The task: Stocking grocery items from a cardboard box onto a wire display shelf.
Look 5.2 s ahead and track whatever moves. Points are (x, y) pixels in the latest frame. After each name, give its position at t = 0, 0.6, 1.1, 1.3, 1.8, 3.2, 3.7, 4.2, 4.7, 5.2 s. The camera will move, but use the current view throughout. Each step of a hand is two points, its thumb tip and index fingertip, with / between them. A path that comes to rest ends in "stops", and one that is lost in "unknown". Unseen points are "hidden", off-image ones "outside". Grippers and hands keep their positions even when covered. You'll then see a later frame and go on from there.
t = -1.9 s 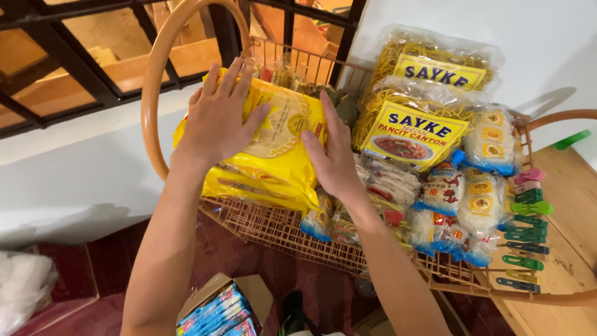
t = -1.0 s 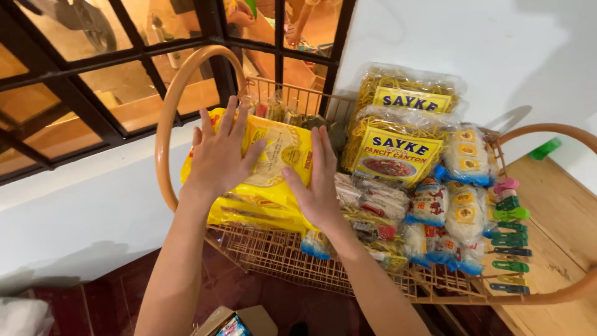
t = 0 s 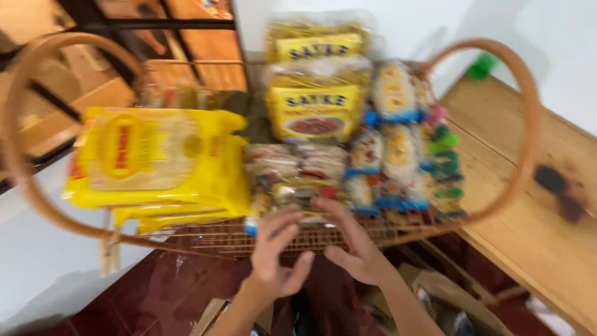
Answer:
green drink can: hidden (413, 302) (413, 302) (413, 302) (406, 301) outside outside stops
white noodle bag with blue end: hidden (447, 322) (447, 322) (447, 322) (447, 322) (447, 322) (447, 322) (441, 329) (397, 308) (386, 307)
white noodle bag with blue end: hidden hidden (425, 305) (425, 305) (425, 305) (425, 305) (425, 305) (425, 305) (425, 305) (425, 319)
left hand: (308, 247)/(292, 223) (434, 318)/(442, 309) (424, 334)/(426, 327) (413, 321)/(413, 314) (386, 307)/(384, 302) (478, 322)/(479, 287) (445, 321)/(448, 306) (423, 332)/(423, 320) (401, 306)/(395, 305) (390, 300)/(385, 298)
right hand: (326, 246)/(319, 202) outside/(414, 319) outside (422, 332)/(421, 331) (395, 309)/(399, 294) (565, 298)/outside outside (424, 328)/(456, 335) (402, 326)/(407, 312) (402, 320)/(418, 314)

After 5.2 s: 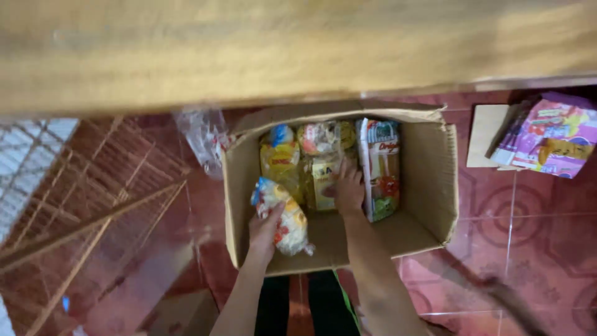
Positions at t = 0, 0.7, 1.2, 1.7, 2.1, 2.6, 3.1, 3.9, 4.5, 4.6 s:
white noodle bag with blue end: (283, 217) (259, 254) outside outside hidden hidden hidden hidden hidden hidden
white noodle bag with blue end: (347, 175) (343, 221) outside outside hidden hidden hidden hidden hidden hidden
left hand: (281, 206)/(279, 203) (234, 260)/(246, 239) outside unknown
right hand: (335, 186)/(347, 165) (348, 231)/(341, 203) (405, 332)/(379, 258) outside unknown

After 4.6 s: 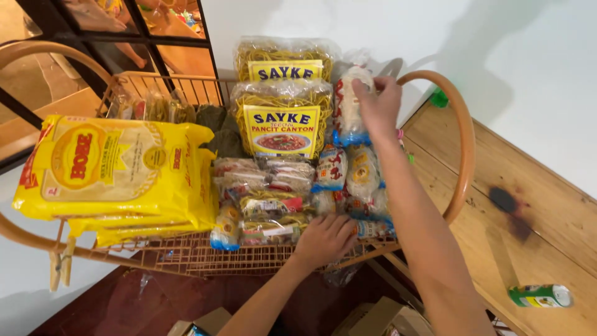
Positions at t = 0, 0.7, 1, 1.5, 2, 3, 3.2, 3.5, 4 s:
white noodle bag with blue end: (366, 229) (358, 228) (358, 228) (356, 212) (305, 170) stops
white noodle bag with blue end: (353, 105) (342, 115) (345, 115) (373, 107) stops
open cardboard box of groceries: (382, 322) (382, 322) (382, 322) (382, 322) (382, 322) (386, 318) (387, 318) (406, 314) (406, 314)
colorful ice pop pack: (388, 334) (388, 334) (388, 334) (388, 334) (388, 334) (388, 334) (388, 334) outside (363, 335)
left hand: (355, 236)/(352, 221) (350, 234)/(348, 220) (352, 233)/(350, 218) (359, 220)/(359, 203) (386, 310)/(393, 295) outside outside outside/(333, 332) outside/(331, 334)
right hand: (356, 82)/(370, 82) (339, 98)/(353, 83) (338, 102)/(359, 84) (435, 245)/(442, 226) outside outside outside outside (359, 333)/outside

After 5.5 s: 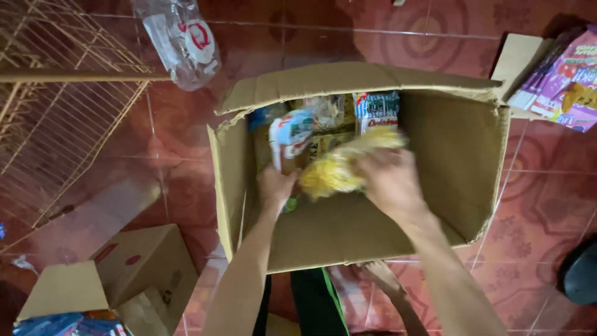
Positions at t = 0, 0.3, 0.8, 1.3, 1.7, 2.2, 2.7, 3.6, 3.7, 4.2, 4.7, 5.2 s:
colorful ice pop pack: (291, 149) (352, 153) (339, 132) stops
Sayke pancit canton pack: (350, 163) (473, 184) (456, 238) outside hidden hidden hidden hidden hidden hidden hidden hidden
left hand: (299, 170)/(285, 172) (357, 173)/(344, 159) (385, 193)/(392, 184) outside unknown
right hand: (371, 179)/(360, 168) (495, 229)/(525, 232) (493, 274)/(531, 276) outside unknown

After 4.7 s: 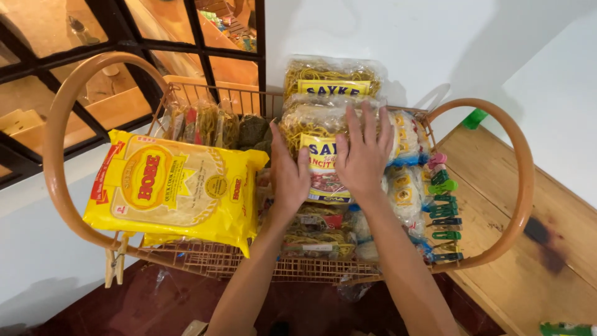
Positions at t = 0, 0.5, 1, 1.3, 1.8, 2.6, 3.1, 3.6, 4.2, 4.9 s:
large yellow Hobe noodle pack: (174, 187) (174, 187) (190, 179) (189, 168) (183, 156) (148, 149) hidden hidden hidden hidden
left hand: (304, 147)/(271, 125) (311, 252)/(303, 226) (158, 196)/(116, 179) (179, 166)/(136, 146) (175, 161)/(137, 141) (328, 295)/(328, 283) outside outside (350, 334)/(349, 329) (341, 324)/(340, 321)
right hand: (340, 134)/(349, 107) (336, 142)/(346, 118) (256, 195)/(271, 165) (223, 213)/(252, 156) (220, 209)/(242, 151) (311, 268)/(318, 245) outside outside outside (346, 314)/(347, 319)

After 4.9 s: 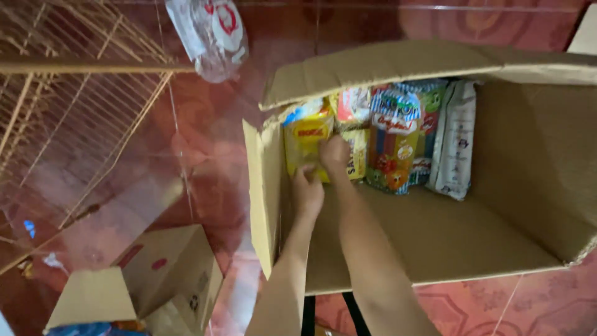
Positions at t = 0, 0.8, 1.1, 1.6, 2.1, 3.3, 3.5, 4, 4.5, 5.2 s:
Sayke pancit canton pack: (354, 155) (340, 156) (337, 157) (335, 168) (344, 216) hidden hidden hidden hidden hidden
small yellow Hobe noodle pack: (308, 145) (301, 151) (298, 155) (299, 155) (296, 160) hidden hidden hidden hidden hidden
left hand: (315, 174)/(313, 167) (319, 181)/(314, 173) (325, 184)/(319, 174) (320, 185)/(313, 179) (331, 229)/(314, 201) unknown
right hand: (323, 140)/(332, 144) (330, 155)/(334, 133) (327, 150)/(329, 136) (338, 149)/(335, 143) (378, 213)/(380, 209) unknown

